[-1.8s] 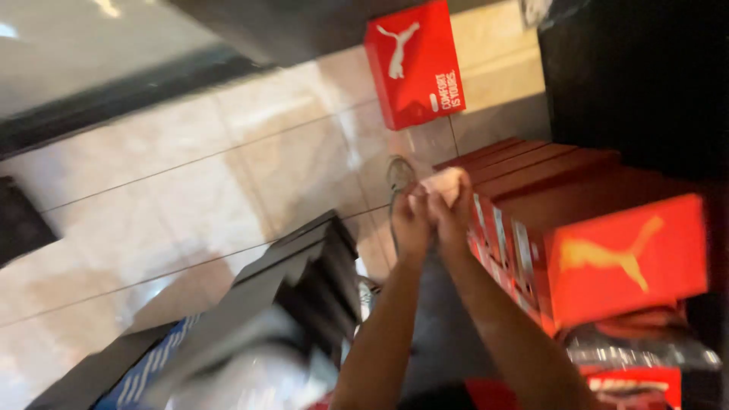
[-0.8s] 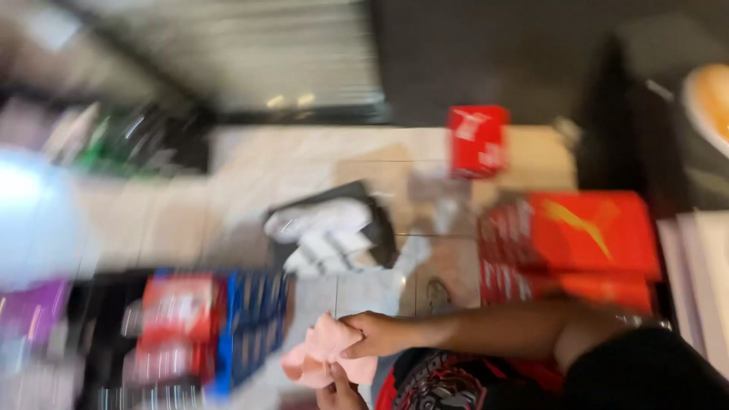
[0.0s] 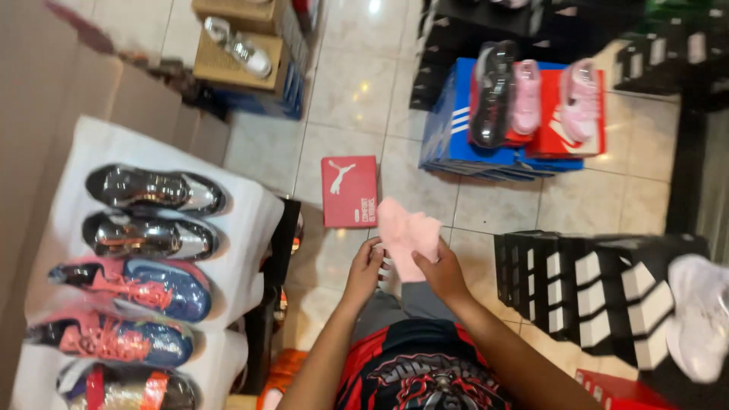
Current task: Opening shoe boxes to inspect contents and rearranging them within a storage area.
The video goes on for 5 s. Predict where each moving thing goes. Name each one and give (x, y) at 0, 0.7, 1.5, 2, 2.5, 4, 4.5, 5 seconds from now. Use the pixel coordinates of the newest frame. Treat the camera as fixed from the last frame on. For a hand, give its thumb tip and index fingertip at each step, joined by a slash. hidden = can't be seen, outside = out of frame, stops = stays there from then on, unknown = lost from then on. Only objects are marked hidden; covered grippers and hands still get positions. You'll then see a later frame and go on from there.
pink cloth: (408, 237) (355, 123) (333, 138) (335, 114) (374, 101) (382, 165) (361, 159) (370, 121)
red Puma shoe box: (349, 191) (365, 119) (364, 107) (363, 114) (364, 124) (366, 115) (367, 109) (371, 114)
left hand: (380, 249)/(382, 240) (348, 168)/(344, 176) (342, 157)/(339, 159) (342, 160)/(341, 162) (339, 158)/(336, 162) (357, 141)/(340, 133) (356, 144)/(342, 134) (355, 154)/(342, 141)
right hand: (414, 256)/(419, 233) (365, 149)/(357, 128) (335, 141)/(336, 142) (332, 120)/(328, 114) (369, 92)/(373, 99) (373, 158)/(377, 159) (352, 172)/(355, 171) (370, 112)/(376, 113)

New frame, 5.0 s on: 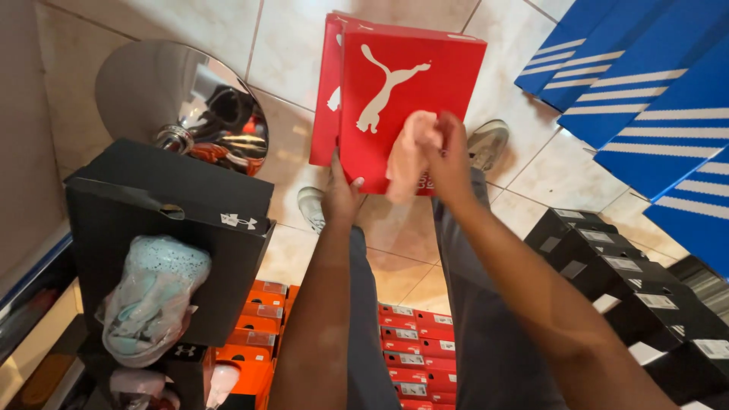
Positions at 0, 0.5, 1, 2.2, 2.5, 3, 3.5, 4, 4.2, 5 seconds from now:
pink cloth: (410, 154) (474, 79) (464, 146) (317, 103) (354, 66) (374, 95) (469, 179) (448, 206) (459, 231) outside
red Puma shoe box: (404, 108) (421, 105) (428, 107) (385, 91) (393, 91) (403, 91) (389, 125) (397, 120) (401, 149) outside
left hand: (360, 178)/(335, 149) (365, 184)/(342, 149) (372, 175)/(348, 142) (308, 176)/(274, 145) (315, 180)/(286, 149) (354, 173)/(326, 140) (394, 188)/(368, 150) (380, 176)/(337, 138) (383, 201)/(340, 166) outside
right hand: (415, 136)/(424, 131) (407, 81)/(413, 38) (497, 113)/(502, 97) (301, 127)/(314, 91) (333, 95)/(350, 59) (336, 148)/(337, 112) (470, 182)/(468, 172) (422, 179)/(430, 160) (434, 202)/(439, 184) outside

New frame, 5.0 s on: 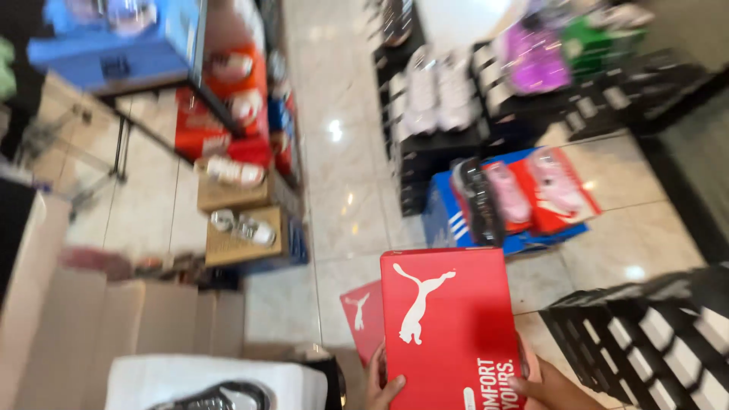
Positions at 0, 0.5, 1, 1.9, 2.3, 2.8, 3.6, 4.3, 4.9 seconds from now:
pink cloth: (531, 370) outside outside outside outside outside outside outside outside
red Puma shoe box: (449, 336) outside outside outside outside outside outside outside outside
left hand: (405, 373)/(388, 338) (491, 392)/(490, 341) outside outside outside outside outside outside outside
right hand: (509, 384)/(498, 334) outside outside outside outside outside outside outside outside

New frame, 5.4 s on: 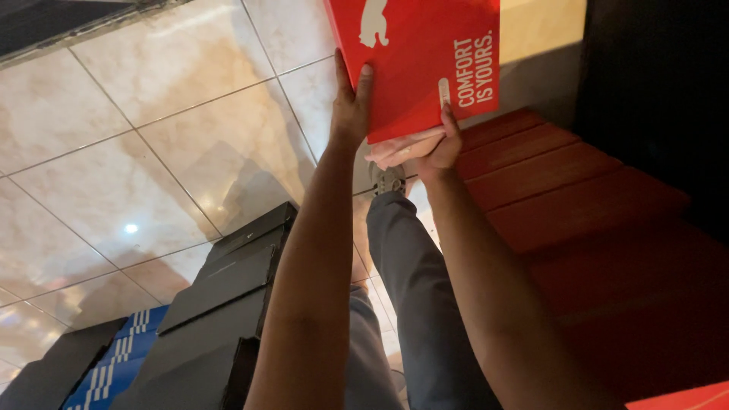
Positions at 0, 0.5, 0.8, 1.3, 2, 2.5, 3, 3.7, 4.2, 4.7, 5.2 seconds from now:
pink cloth: (403, 149) (487, 242) outside hidden outside outside outside outside outside (164, 384) (257, 327)
red Puma shoe box: hidden hidden hidden (251, 405) (251, 405) (251, 405) (251, 405) (198, 383) (223, 393) (227, 381) (241, 341)
left hand: (363, 72)/(330, 51) (443, 246)/(438, 204) outside unknown
right hand: (443, 112)/(438, 100) (461, 265)/(443, 252) outside unknown

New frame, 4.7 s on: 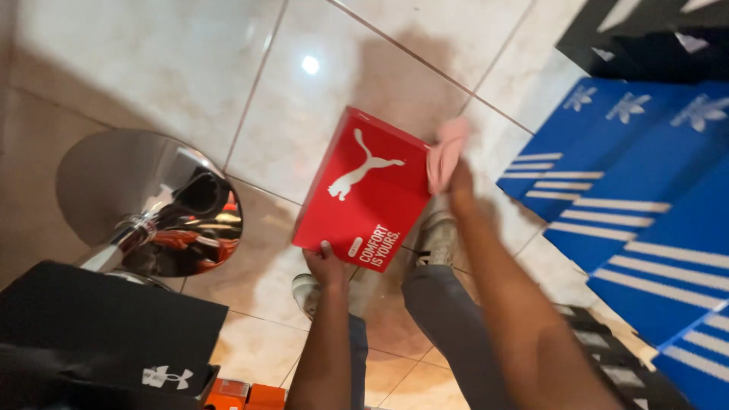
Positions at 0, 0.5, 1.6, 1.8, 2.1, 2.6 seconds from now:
pink cloth: (445, 154) (405, 248) (459, 207) (395, 242) (301, 220) (324, 231)
red Puma shoe box: (364, 189) (365, 179) (396, 191) (387, 198) (376, 199) (368, 177)
left hand: (327, 238)/(318, 236) (324, 235)/(298, 237) (369, 247)/(342, 219) (364, 275)/(341, 233) (289, 272)/(254, 247) (272, 273)/(240, 250)
right hand: (447, 171)/(454, 159) (382, 247)/(384, 242) (467, 190)/(454, 184) (413, 220)/(403, 210) (300, 249)/(294, 220) (325, 250)/(323, 237)

